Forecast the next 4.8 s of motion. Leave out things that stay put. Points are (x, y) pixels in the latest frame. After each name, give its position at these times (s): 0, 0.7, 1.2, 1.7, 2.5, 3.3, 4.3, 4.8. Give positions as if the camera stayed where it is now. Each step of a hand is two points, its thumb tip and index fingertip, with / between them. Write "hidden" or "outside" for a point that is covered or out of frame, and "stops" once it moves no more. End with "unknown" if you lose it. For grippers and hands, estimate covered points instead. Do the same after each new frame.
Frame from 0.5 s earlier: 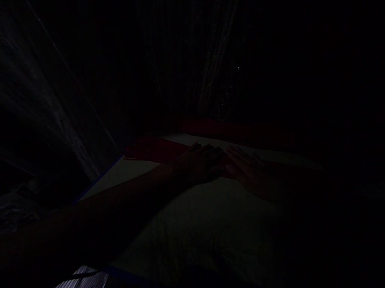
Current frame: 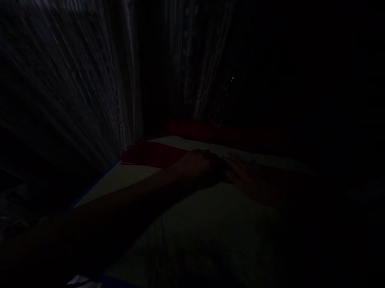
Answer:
left hand: (222, 175)/(224, 168) (223, 171)/(226, 159) (225, 175)/(223, 157) stops
right hand: (227, 174)/(223, 160) (227, 169)/(222, 161) (229, 172)/(225, 156) (230, 173)/(226, 161) (226, 171)/(222, 157) (233, 173)/(227, 160) stops

